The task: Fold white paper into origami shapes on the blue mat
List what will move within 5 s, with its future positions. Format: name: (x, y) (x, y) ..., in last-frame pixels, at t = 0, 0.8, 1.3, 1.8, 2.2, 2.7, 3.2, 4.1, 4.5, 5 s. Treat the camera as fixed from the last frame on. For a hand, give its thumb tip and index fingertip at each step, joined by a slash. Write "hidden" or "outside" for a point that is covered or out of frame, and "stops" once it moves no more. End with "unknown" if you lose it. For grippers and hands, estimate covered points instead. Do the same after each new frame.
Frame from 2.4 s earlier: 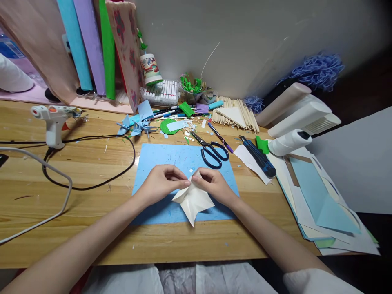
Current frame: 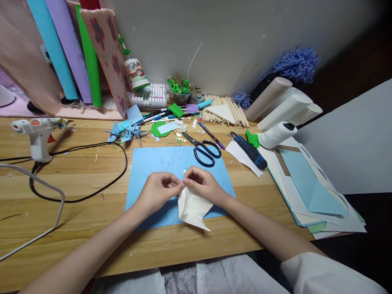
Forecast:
folded white origami paper: (193, 207) (193, 204) (195, 205) (195, 201) (194, 196) (196, 197) (192, 196) (175, 198) (183, 187) (190, 185)
left hand: (186, 186)/(183, 189) (189, 186)/(188, 195) (188, 188)/(184, 201) (187, 190)/(182, 200) (181, 177)/(187, 180) (187, 186)/(186, 187) (183, 182)/(186, 182) (178, 179)/(181, 183) (178, 172)/(180, 175) (182, 178)/(183, 185)
right hand: (184, 180)/(185, 182) (188, 175)/(189, 179) (185, 178)/(189, 183) (185, 180)/(189, 181) (190, 172)/(193, 174) (188, 174)/(193, 177) (190, 174)/(189, 177) (192, 180)/(193, 182) (186, 180)/(185, 176) (189, 175)/(188, 171)

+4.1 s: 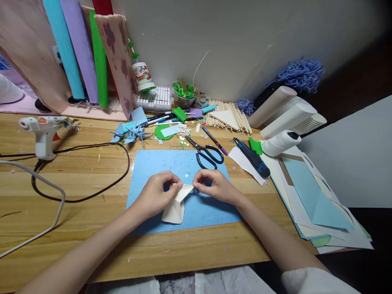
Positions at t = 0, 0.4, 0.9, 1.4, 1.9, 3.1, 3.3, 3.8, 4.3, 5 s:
folded white origami paper: (176, 203) (186, 192) (192, 190) (186, 190) (187, 194) (182, 202) (182, 201) (179, 203) stops
left hand: (181, 183)/(183, 188) (182, 177)/(183, 179) (185, 183)/(185, 190) (179, 172)/(182, 181) (179, 174)/(179, 185) (178, 174)/(172, 187) (177, 174)/(172, 186) (174, 171)/(174, 187) (176, 171)/(177, 186) (177, 174)/(177, 186)
right hand: (195, 185)/(196, 187) (189, 185)/(188, 181) (192, 180)/(191, 176) (194, 184)/(182, 173) (192, 190)/(179, 175) (189, 199)/(176, 183) (188, 200)/(174, 182) (188, 201)/(173, 182) (189, 199)/(176, 186) (186, 195)/(179, 187)

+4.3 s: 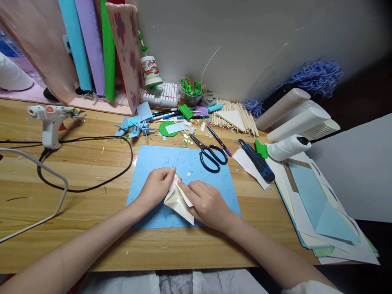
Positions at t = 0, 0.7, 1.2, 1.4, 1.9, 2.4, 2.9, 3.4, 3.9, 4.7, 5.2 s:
folded white origami paper: (179, 200) (180, 201) (183, 194) (189, 199) (193, 202) (194, 210) (192, 209) (190, 210) (190, 210) (192, 210) (193, 212)
left hand: (179, 168)/(179, 183) (180, 171)/(178, 183) (183, 173)/(180, 177) (189, 184)/(183, 186) (191, 186)/(189, 191) (193, 194)/(188, 189) (193, 188)/(188, 189) (192, 187)/(187, 190) (191, 190)/(185, 192) (191, 187)/(186, 186) (191, 188)/(186, 188)
right hand: (190, 198)/(178, 184) (188, 193)/(181, 185) (193, 183)/(186, 181) (192, 180)/(191, 183) (193, 176)/(195, 188) (188, 186)/(191, 192) (189, 183)/(191, 186) (189, 184)/(191, 187) (189, 185)/(190, 188) (189, 183)/(189, 188) (189, 182)/(187, 183)

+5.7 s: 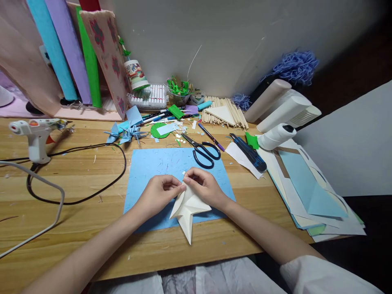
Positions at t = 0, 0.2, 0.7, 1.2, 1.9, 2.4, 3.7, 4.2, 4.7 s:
folded white origami paper: (188, 208) (187, 208) (189, 208) (191, 206) (194, 197) (185, 198) (177, 194) (185, 198) (187, 200)
left hand: (188, 187)/(185, 191) (186, 186)/(184, 191) (185, 194)/(183, 193) (182, 194)/(184, 193) (185, 187)/(183, 188) (177, 182)/(183, 178) (176, 173)/(176, 171) (185, 183)/(184, 185) (185, 185)/(188, 187)
right hand: (184, 179)/(185, 183) (184, 182)/(183, 183) (184, 183)/(184, 186) (185, 180)/(187, 184) (191, 174)/(193, 176) (186, 180)/(185, 181) (187, 180)/(185, 179) (186, 181)/(183, 177) (186, 183)/(185, 183)

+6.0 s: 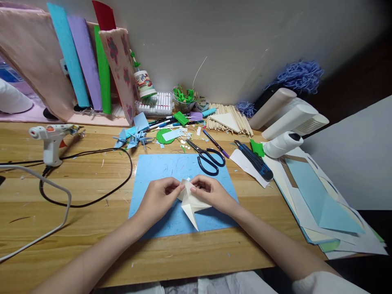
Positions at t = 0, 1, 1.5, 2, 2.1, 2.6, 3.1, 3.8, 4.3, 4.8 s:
folded white origami paper: (192, 202) (196, 198) (194, 203) (194, 207) (194, 208) (192, 209) (193, 211) (188, 198) (188, 209) (190, 211)
left hand: (184, 186)/(185, 192) (185, 183)/(186, 190) (184, 182)/(185, 192) (184, 181)/(184, 191) (186, 183)/(184, 192) (182, 181)/(183, 193) (182, 183)/(180, 196) (184, 186)/(184, 188) (190, 190)/(190, 194) (192, 194)/(190, 195)
right hand: (191, 189)/(189, 189) (194, 186)/(186, 177) (196, 192)/(182, 184) (194, 194)/(182, 187) (194, 195)/(182, 189) (189, 198)/(184, 195) (189, 198)/(188, 199) (193, 185)/(194, 190) (192, 189)/(199, 200) (191, 189)/(191, 189)

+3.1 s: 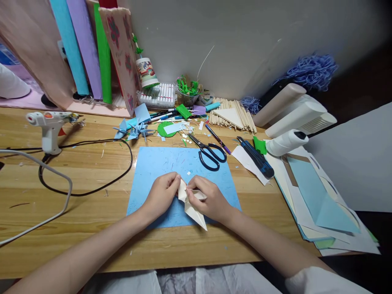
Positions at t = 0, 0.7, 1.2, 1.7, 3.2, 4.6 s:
folded white origami paper: (192, 204) (188, 192) (188, 202) (190, 204) (193, 204) (195, 208)
left hand: (182, 176)/(180, 189) (185, 179)/(184, 181) (190, 183)/(190, 187) (193, 187)/(190, 188) (193, 187)/(190, 191) (199, 190)/(191, 208)
right hand: (189, 192)/(188, 193) (194, 178)/(194, 183) (192, 182)/(199, 194) (191, 182)/(192, 183) stops

